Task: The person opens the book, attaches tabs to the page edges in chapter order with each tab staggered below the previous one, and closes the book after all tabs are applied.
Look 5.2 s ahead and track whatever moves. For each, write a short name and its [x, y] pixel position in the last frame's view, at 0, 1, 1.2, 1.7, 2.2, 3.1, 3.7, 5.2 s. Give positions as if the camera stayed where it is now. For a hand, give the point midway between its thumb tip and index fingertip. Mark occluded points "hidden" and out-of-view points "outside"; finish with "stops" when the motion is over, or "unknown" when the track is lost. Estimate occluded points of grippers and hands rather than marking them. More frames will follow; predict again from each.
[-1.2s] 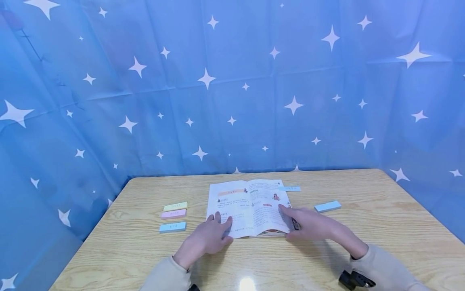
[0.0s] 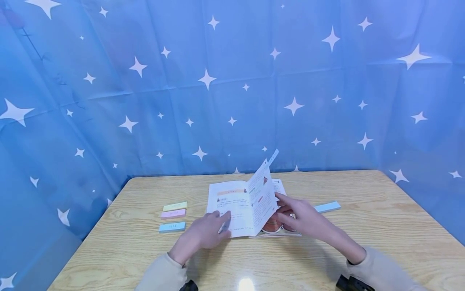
left hand: [236, 223] [240, 189] [240, 187] [239, 194] [236, 209] unknown
right hand: [278, 203] [257, 208] [253, 210] [249, 217] [249, 223] [253, 216] [250, 196] [251, 203]

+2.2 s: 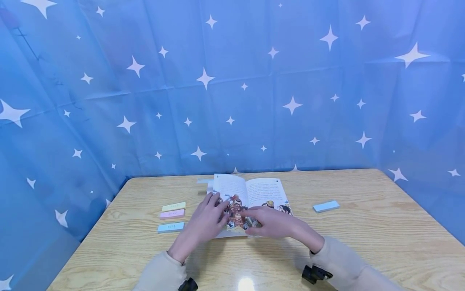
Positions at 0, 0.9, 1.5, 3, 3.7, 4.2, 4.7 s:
right hand: [247, 223] [252, 216] [249, 196] [250, 203] [258, 224] [261, 239] [264, 239]

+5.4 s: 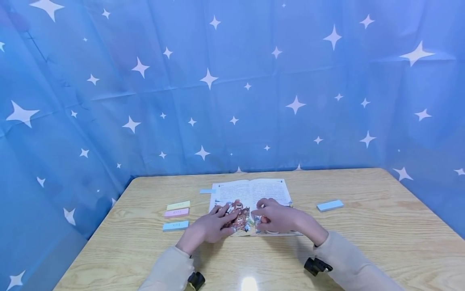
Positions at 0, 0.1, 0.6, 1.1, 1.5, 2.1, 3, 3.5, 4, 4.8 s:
right hand: [262, 226] [263, 227] [270, 220] [287, 219] [283, 220] [280, 214] [267, 193] [256, 209] [255, 225] [256, 227]

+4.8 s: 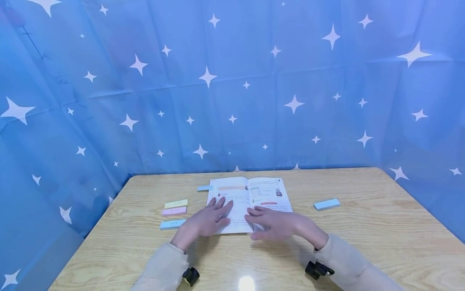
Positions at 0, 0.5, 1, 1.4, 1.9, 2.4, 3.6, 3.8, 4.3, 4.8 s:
right hand: [254, 226] [252, 206] [249, 189] [249, 185] [250, 194] [251, 203] [262, 248] [264, 245] [259, 229] [259, 229]

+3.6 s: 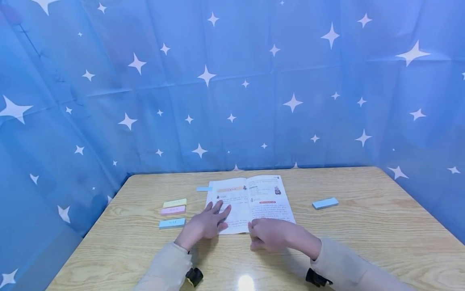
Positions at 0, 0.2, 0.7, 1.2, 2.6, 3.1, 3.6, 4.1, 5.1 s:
yellow sticky tab pad: [175, 203] [175, 203] [175, 203] [175, 203] [176, 201] [176, 198] [185, 187] [205, 185] [232, 196]
right hand: [261, 247] [263, 244] [258, 229] [258, 228] [258, 229] [258, 229] [255, 214] [255, 196] [247, 195]

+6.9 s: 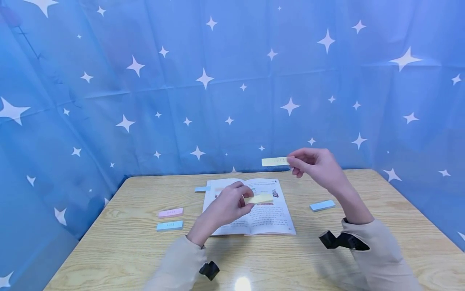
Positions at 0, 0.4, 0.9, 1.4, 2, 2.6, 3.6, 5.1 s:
yellow sticky tab pad: [259, 199] [278, 201] [301, 208] [315, 213] [330, 217] stops
single yellow sticky tab: [276, 162] [289, 155] [303, 148] [310, 146] [314, 144] [313, 146] [290, 165] [288, 192]
left hand: [259, 203] [278, 205] [300, 210] [314, 215] [324, 216] [328, 216] [288, 202] [286, 204]
right hand: [293, 161] [307, 155] [321, 149] [329, 147] [333, 146] [330, 147] [305, 165] [302, 192]

